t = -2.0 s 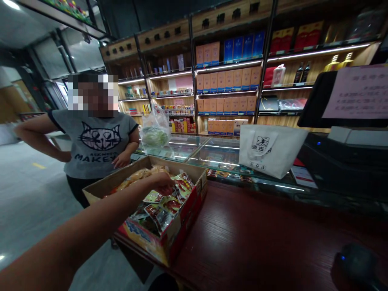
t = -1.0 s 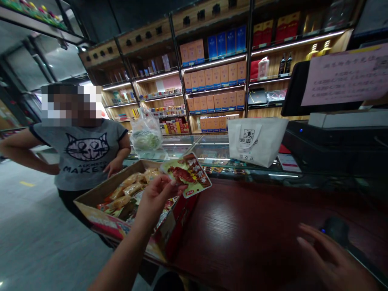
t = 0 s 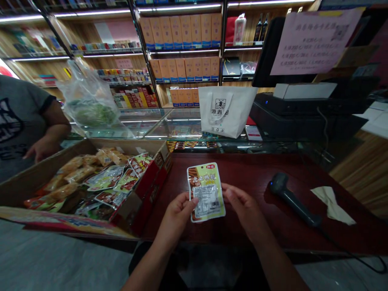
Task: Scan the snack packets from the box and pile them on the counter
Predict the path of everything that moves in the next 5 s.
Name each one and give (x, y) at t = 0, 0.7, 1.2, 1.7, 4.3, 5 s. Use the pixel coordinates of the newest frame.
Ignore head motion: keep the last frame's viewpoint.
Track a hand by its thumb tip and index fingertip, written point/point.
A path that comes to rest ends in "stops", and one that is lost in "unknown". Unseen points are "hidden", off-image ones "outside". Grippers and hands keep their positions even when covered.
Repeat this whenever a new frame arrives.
black barcode scanner: (289, 196) (282, 187) (222, 188) (222, 188) hidden hidden
green and brown snack packet: (206, 192) (202, 159) (200, 163) (201, 164) (282, 173) (282, 173)
green and brown snack packet: (140, 163) (140, 163) (140, 163) (140, 163) (135, 172) (129, 143)
left hand: (203, 198)/(199, 202) (200, 167)/(197, 169) (199, 169)/(197, 174) (200, 170)/(198, 175) (127, 150)/(126, 153) (128, 145)/(114, 148)
right hand: (229, 188)/(219, 184) (281, 198)/(281, 193) (218, 197)/(222, 201) (219, 195)/(221, 201) unknown

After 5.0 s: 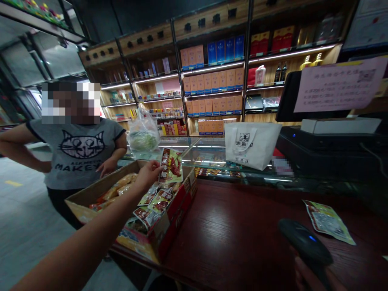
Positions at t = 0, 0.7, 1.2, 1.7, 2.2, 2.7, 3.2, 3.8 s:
black barcode scanner: hidden (295, 234) (295, 226) (292, 244) (268, 263) (260, 260) (261, 260) (290, 262)
green and brown snack packet: (171, 166) (238, 234) (251, 252) (231, 215) (226, 208) (227, 209) (229, 209) (240, 209)
left hand: (171, 167)/(161, 168) (251, 261)/(240, 259) (240, 229)/(250, 243) (226, 214)/(222, 217) (221, 209)/(217, 212) (222, 210)/(218, 214) (224, 211)/(220, 214) (237, 209)/(233, 212)

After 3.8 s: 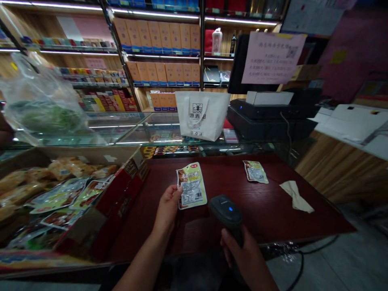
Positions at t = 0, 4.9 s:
black barcode scanner: (228, 217) (235, 207)
green and brown snack packet: (191, 185) (265, 167)
green and brown snack packet: (91, 194) (163, 191)
left hand: (186, 187)/(183, 190) (135, 200)/(140, 194)
right hand: (223, 226)/(224, 238) (224, 216)/(223, 226)

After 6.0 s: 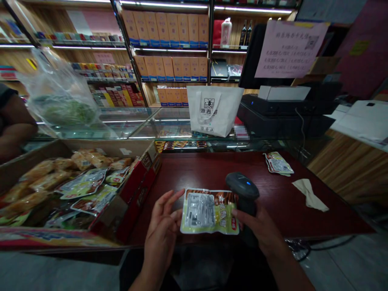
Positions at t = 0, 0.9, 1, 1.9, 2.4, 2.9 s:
black barcode scanner: (244, 194) (244, 200) (236, 201) (217, 202) (221, 201) (269, 196)
green and brown snack packet: (210, 212) (189, 175) (190, 169) (193, 170) (195, 170) (231, 168)
left hand: (178, 208)/(173, 193) (184, 181)/(183, 182) (184, 178)/(184, 178) (188, 177)/(188, 178) (190, 177)/(190, 178) (229, 168)/(226, 171)
right hand: (231, 210)/(235, 204) (236, 207)/(235, 211) (228, 210)/(228, 220) (210, 209)/(214, 212) (215, 211)/(219, 213) (262, 201)/(262, 213)

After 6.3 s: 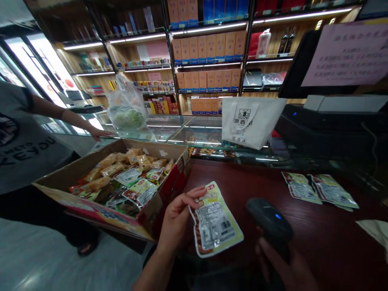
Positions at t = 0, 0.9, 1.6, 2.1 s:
black barcode scanner: (272, 226) (266, 214) (251, 225) (246, 224)
green and brown snack packet: (215, 220) (233, 210) (223, 183) (221, 184)
left hand: (198, 202)/(196, 208) (224, 206)/(223, 200) (216, 185)/(212, 185) (214, 186)/(210, 186)
right hand: (259, 238)/(256, 245) (248, 224)/(253, 219) (243, 235)/(245, 242) (237, 233)/(240, 241)

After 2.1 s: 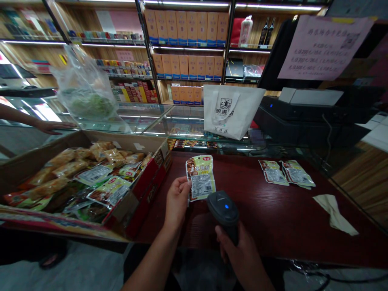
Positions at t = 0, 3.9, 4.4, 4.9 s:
black barcode scanner: (225, 213) hidden hidden (249, 214)
green and brown snack packet: (201, 177) (277, 173) stops
green and brown snack packet: (130, 170) (130, 170) (113, 164) (166, 172)
left hand: (194, 180)/(191, 180) (99, 183)/(83, 190) (125, 161)/(111, 166) (140, 174)/(142, 177)

